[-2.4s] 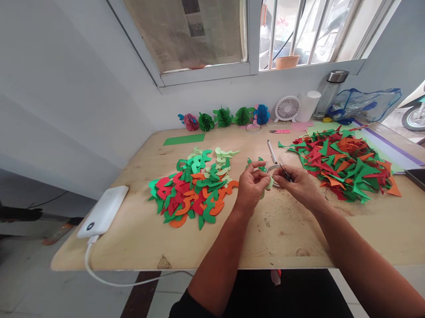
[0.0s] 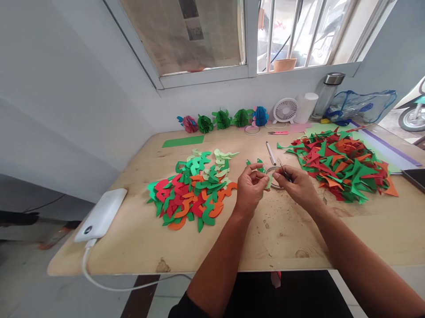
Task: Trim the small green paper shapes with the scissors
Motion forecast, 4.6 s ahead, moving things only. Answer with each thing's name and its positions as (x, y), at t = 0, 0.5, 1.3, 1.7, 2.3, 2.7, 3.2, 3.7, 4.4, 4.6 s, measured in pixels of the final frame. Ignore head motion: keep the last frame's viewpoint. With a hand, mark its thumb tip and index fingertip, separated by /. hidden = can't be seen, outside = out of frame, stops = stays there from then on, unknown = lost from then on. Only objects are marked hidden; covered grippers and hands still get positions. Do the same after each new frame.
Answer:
right hand: (274, 175)/(275, 181) (272, 177)/(280, 185) stops

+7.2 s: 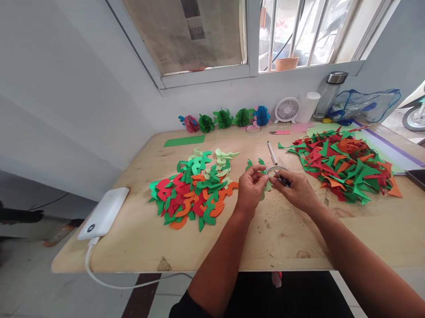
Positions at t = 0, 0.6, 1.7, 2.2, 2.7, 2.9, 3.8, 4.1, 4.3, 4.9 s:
small black thread snips: (282, 180) (282, 180) (284, 177) (285, 177) (286, 175) (286, 175) (287, 173) (289, 172) (288, 173) (286, 174)
right hand: (270, 180)/(278, 189) (271, 180)/(283, 188) (273, 178)/(283, 187) (273, 178)/(279, 186) (274, 175)/(273, 179) (274, 176)/(274, 181) (275, 175)/(276, 183) (277, 173)/(282, 183) (276, 174)/(280, 183) (273, 177)/(274, 183)

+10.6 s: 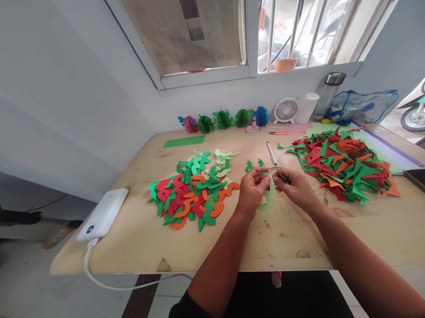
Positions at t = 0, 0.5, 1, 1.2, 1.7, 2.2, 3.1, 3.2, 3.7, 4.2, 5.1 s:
small black thread snips: (283, 178) (283, 177) (283, 177) (285, 174) (286, 173) (284, 174) (286, 172) (285, 172) (284, 174) (285, 173) (291, 171)

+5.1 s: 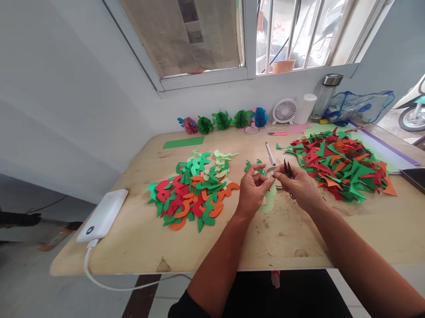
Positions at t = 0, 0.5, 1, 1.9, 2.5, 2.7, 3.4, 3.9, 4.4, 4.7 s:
small black thread snips: (289, 171) (289, 172) (289, 172) (289, 172) (287, 173) (286, 173) (291, 170) (289, 171) (283, 177) (282, 178)
pale green paper cutout: (270, 194) (271, 195) (271, 195) (270, 195) (269, 195) (268, 194) (271, 186) (269, 183) (267, 181) (266, 181)
left hand: (277, 178)/(267, 167) (278, 178)/(267, 167) (278, 178)/(267, 167) (276, 179)/(265, 167) (278, 178)/(264, 166) (276, 176)/(264, 166) (277, 180)/(264, 168) (273, 178)/(261, 168) (268, 178)/(257, 166) (268, 178)/(257, 166)

